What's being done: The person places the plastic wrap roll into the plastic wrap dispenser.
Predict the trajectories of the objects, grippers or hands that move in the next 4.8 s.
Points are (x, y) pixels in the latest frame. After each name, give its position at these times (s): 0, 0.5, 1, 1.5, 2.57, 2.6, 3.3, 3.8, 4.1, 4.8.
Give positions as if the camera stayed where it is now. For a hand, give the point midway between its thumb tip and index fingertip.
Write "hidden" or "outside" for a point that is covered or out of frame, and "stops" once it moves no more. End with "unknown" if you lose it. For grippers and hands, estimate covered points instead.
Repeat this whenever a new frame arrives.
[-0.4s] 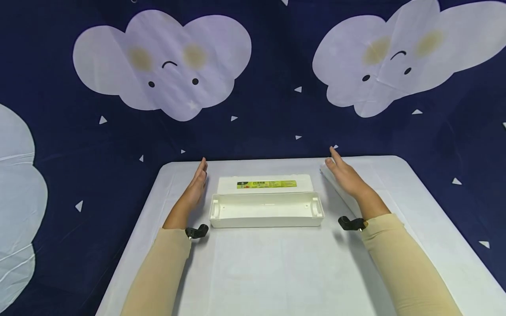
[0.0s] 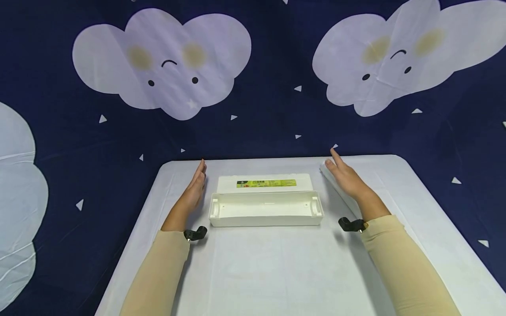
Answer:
left hand: (204, 165) (202, 173) (201, 180) (205, 186) (217, 205) (218, 206) (220, 207) stops
right hand: (331, 153) (334, 157) (336, 159) (344, 164) (352, 176) (352, 176) (361, 182) (363, 186) (361, 187) (356, 196)

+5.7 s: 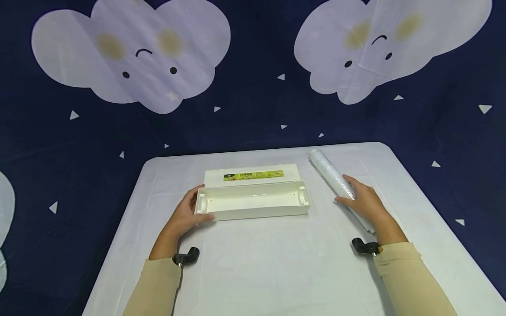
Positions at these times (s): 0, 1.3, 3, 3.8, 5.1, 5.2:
clear plastic wrap roll: (341, 187) (341, 188) (337, 177) (331, 170) (315, 169) (314, 169)
right hand: (341, 187) (342, 186) (339, 175) (334, 168) (318, 167) (317, 168)

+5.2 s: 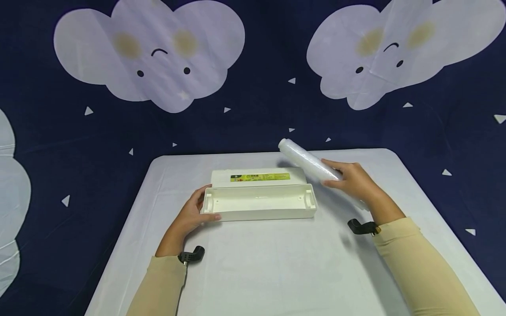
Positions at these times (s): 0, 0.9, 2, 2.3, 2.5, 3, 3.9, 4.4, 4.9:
clear plastic wrap roll: (323, 172) (310, 175) (295, 176) (292, 177) (289, 178) (282, 181) (274, 187) (269, 189) (265, 193)
right hand: (325, 171) (313, 175) (297, 177) (294, 179) (292, 180) (285, 182) (278, 189) (274, 191) (270, 194)

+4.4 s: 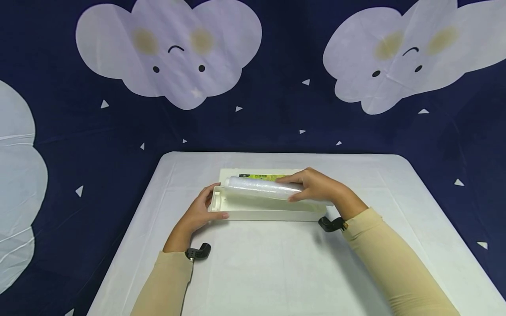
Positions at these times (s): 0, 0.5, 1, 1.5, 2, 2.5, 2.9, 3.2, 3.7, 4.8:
clear plastic wrap roll: (279, 190) (274, 194) (271, 196) (269, 197) (268, 199) stops
right hand: (284, 192) (280, 195) (277, 198) (274, 199) (272, 201) stops

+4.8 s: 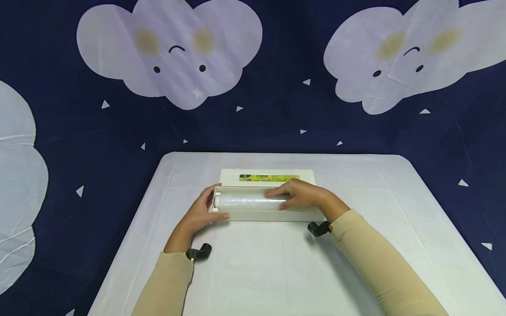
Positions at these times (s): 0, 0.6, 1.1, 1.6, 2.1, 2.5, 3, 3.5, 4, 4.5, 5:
right hand: (273, 203) (274, 204) (274, 203) (280, 198) (288, 200) (293, 201) (301, 203) (309, 201) (315, 198) (317, 201) (319, 203)

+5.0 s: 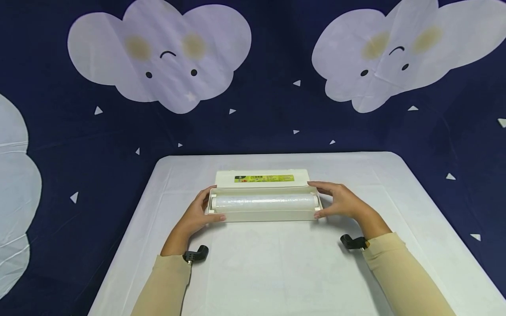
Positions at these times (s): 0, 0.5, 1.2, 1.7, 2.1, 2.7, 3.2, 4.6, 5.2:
left hand: (221, 202) (221, 202) (220, 201) (211, 179) (214, 174) (218, 179) (221, 181) (232, 180) (230, 179)

